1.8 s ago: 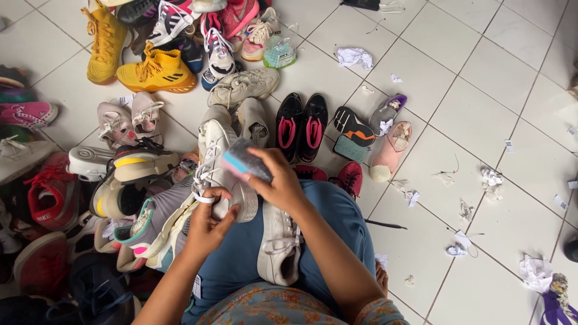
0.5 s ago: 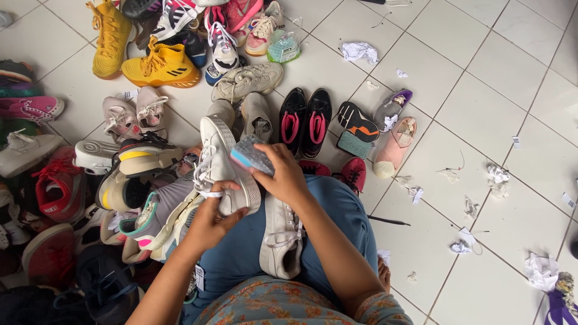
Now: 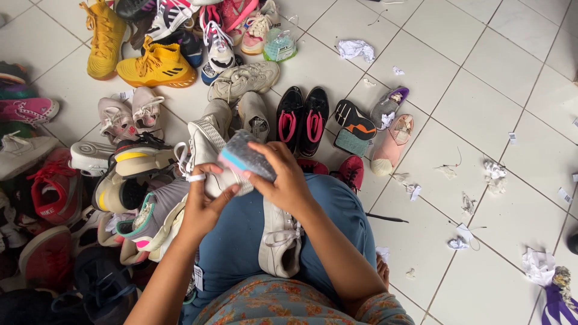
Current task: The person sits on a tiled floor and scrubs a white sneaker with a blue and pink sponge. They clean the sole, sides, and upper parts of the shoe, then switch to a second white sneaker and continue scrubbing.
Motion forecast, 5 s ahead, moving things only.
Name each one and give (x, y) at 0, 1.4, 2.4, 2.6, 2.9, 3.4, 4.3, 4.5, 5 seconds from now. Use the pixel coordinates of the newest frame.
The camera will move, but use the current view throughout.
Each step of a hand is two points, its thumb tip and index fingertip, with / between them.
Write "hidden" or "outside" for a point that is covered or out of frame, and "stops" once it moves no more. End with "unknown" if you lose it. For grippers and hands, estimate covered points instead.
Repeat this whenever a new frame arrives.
blue and pink sponge: (246, 157) (254, 139) (251, 145) (264, 145) (289, 172) (290, 187) (295, 192) (297, 188) (291, 175)
white lace-up sneaker: (215, 161) (192, 132) (173, 134) (169, 137) (178, 169) (212, 211) (188, 231) stops
white lace-up sneaker: (281, 235) (281, 235) (281, 235) (281, 235) (281, 235) (281, 235) (281, 235) (281, 235) (274, 213)
left hand: (236, 186)/(219, 170) (162, 133)/(146, 125) (140, 126)/(111, 130) (133, 134)/(104, 134) (183, 171)/(164, 153) (230, 261)/(244, 243) (170, 277)/(163, 243) (203, 260)/(192, 213) (279, 242)/(252, 188)
right hand: (249, 175)/(252, 146) (246, 161)/(258, 136) (248, 165)/(255, 139) (261, 165)/(280, 132) (290, 174)/(294, 165) (298, 187)/(288, 192) (308, 189)/(295, 202) (310, 187)/(297, 197) (307, 172)/(289, 174)

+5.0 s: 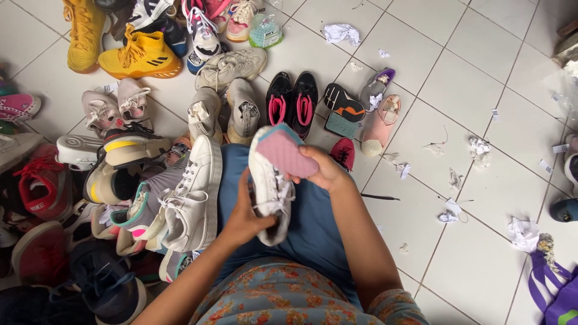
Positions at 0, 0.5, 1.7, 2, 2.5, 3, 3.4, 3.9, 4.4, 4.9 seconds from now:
blue and pink sponge: (285, 153) (260, 102) (238, 115) (242, 117) (247, 112) (242, 119) (229, 134) (236, 121) (251, 115) (238, 129)
white lace-up sneaker: (271, 187) (232, 149) (215, 130) (212, 127) (204, 129) (199, 132) (193, 131) (200, 134) (214, 146) (216, 159)
left hand: (277, 218)/(248, 167) (231, 183)/(206, 133) (215, 166)/(186, 121) (210, 166)/(181, 118) (201, 168)/(173, 123) (197, 168)/(172, 126) (192, 168)/(168, 126) (197, 168)/(173, 125) (208, 182)/(187, 129) (213, 190)/(195, 135)
right hand: (301, 148)/(283, 153) (262, 127)/(258, 96) (245, 133)/(250, 102) (248, 135)/(253, 104) (247, 130)/(253, 103) (245, 139)/(250, 110) (235, 151)/(240, 120) (238, 143)/(244, 114) (250, 138)/(253, 110) (243, 150)/(242, 121)

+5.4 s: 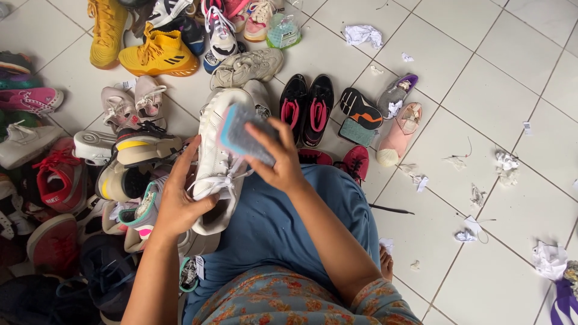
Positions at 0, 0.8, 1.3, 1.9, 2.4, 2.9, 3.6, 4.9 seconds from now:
blue and pink sponge: (247, 135) (247, 129) (258, 121) (235, 142) (244, 129) (244, 132) (252, 125) (252, 131)
white lace-up sneaker: (220, 162) (211, 147) (205, 143) (195, 143) (188, 140) (183, 139) (200, 146) (215, 172)
left hand: (213, 195)/(193, 137) (208, 187)/(182, 131) (202, 185)/(174, 129) (198, 183)/(166, 127) (185, 178)/(156, 128) (178, 177)/(151, 129) (195, 185)/(172, 133) (205, 205)/(195, 146)
right hand: (248, 154)/(251, 126) (250, 148)/(258, 118) (256, 140)/(266, 113) (237, 163)/(245, 130) (243, 150)/(252, 121) (245, 153)/(253, 122) (248, 149)/(256, 119) (249, 154)/(252, 124)

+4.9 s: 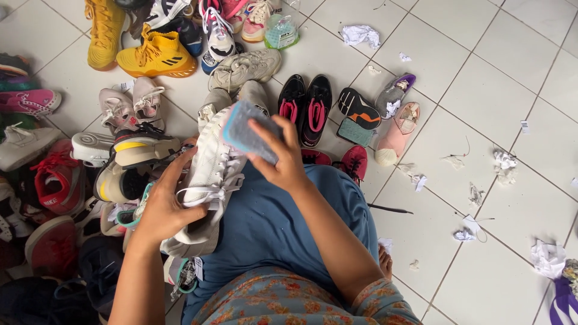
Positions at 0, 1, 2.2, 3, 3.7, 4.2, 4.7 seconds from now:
blue and pink sponge: (250, 132) (251, 124) (245, 134) (227, 149) (242, 138) (246, 132) (259, 120)
white lace-up sneaker: (213, 173) (213, 159) (192, 148) (179, 141) (199, 151) (211, 158) (207, 151)
left hand: (204, 207)/(193, 148) (208, 195)/(189, 143) (190, 184)/(165, 136) (178, 181)/(152, 138) (194, 186)/(172, 139) (207, 192)/(187, 143) (201, 186)/(184, 138)
right hand: (248, 155)/(250, 125) (252, 146)/(258, 118) (243, 155)/(251, 125) (231, 171)/(237, 137) (242, 158)/(250, 126) (245, 152)/(253, 122) (256, 139)/(265, 112)

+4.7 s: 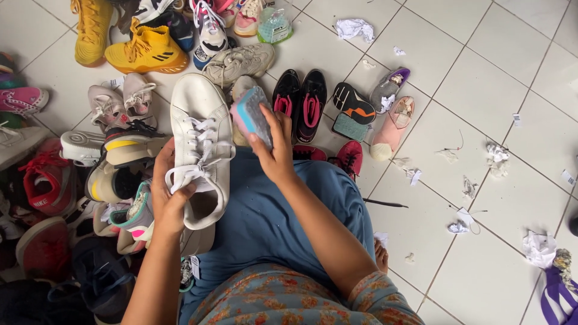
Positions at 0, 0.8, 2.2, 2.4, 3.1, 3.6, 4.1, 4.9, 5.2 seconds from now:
blue and pink sponge: (253, 118) (226, 147) (250, 133) (255, 134) (256, 136) (256, 138) (283, 126) (234, 146) (231, 146)
white lace-up sneaker: (201, 151) (184, 143) (194, 140) (221, 140) (240, 150) (240, 150) (235, 129) (212, 121) (200, 122)
left hand: (195, 187)/(176, 138) (182, 182)/(159, 136) (184, 164)/(171, 136) (211, 157)/(199, 136) (263, 197)/(243, 179) (262, 202)/(250, 189) (231, 132)/(227, 126) (189, 133)/(193, 138) (172, 132)/(179, 138)
right hand: (251, 138)/(259, 110) (232, 165)/(238, 132) (267, 131)/(241, 134) (274, 135)/(250, 136) (266, 138)/(254, 138) (263, 141)/(254, 132) (268, 151)/(303, 116) (238, 161)/(242, 141) (233, 163)/(239, 142)

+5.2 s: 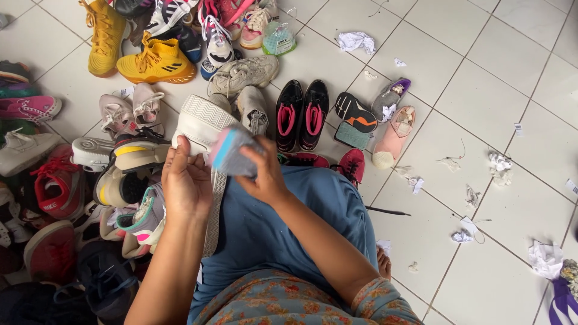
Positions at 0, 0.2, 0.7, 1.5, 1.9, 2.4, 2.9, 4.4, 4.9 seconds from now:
blue and pink sponge: (236, 152) (238, 154) (288, 118) (275, 217) (262, 215) (262, 213) (260, 212) (234, 99) (307, 104)
white lace-up sneaker: (213, 206) (213, 206) (213, 206) (213, 206) (183, 208) (180, 212) (180, 212) (58, 308) (58, 308)
white lace-up sneaker: (206, 128) (199, 129) (249, 174) (247, 195) (243, 194) (241, 197) (238, 197) (82, 251) (114, 245)
left hand: (179, 137)/(186, 144) (169, 142)/(175, 148) (258, 216)/(248, 196) (236, 253)/(229, 242) (228, 254)/(221, 242) (226, 255)/(218, 238) (224, 253)/(214, 236) (141, 270)/(122, 247) (322, 225)/(324, 213)
right hand: (237, 168)/(244, 148) (238, 167)/(247, 145) (278, 132)/(300, 108) (279, 221)/(267, 202) (269, 223)/(255, 207) (272, 219)/(254, 209) (268, 221)/(246, 205) (244, 87)/(225, 86) (325, 96)/(306, 88)

